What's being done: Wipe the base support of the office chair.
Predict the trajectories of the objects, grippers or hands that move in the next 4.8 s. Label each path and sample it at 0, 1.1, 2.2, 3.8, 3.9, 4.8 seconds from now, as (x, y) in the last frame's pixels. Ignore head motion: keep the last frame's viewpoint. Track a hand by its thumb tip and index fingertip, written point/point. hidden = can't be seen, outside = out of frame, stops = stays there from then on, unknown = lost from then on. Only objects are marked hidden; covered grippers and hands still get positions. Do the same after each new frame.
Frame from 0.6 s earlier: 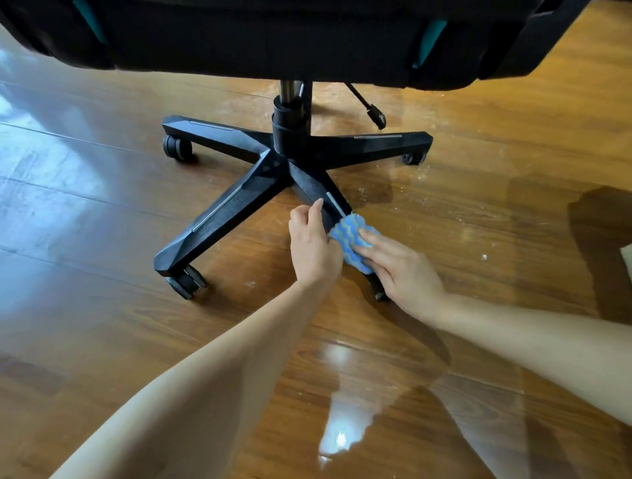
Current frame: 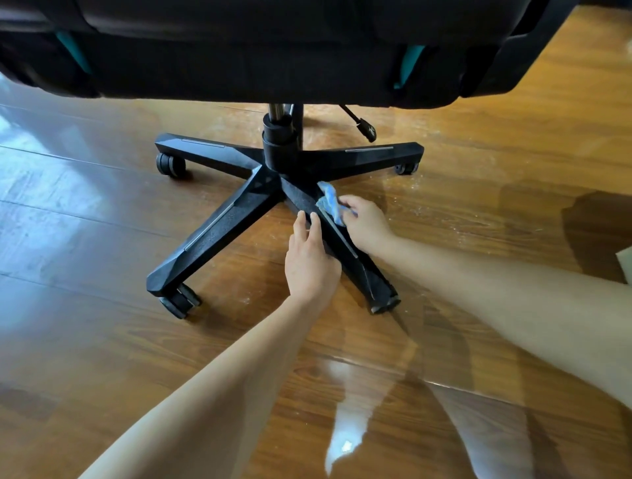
blue and white patterned rag: (332, 202) (338, 214) (335, 238) hidden (349, 259) (330, 240)
left hand: (323, 257)/(310, 213) (338, 262)/(311, 214) (300, 284)/(297, 227) (305, 268)/(299, 235) (305, 270)/(301, 232) (315, 268)/(314, 247)
right hand: (343, 211)/(336, 199) (347, 220)/(335, 212) (345, 270)/(324, 256) unknown

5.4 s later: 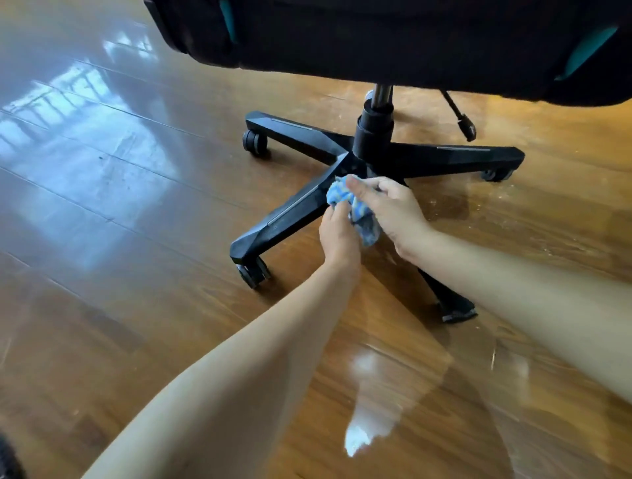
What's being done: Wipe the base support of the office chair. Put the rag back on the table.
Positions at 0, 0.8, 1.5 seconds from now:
blue and white patterned rag: (354, 205) outside hidden
left hand: (347, 208)/(356, 209) outside unknown
right hand: (348, 179)/(350, 191) outside unknown

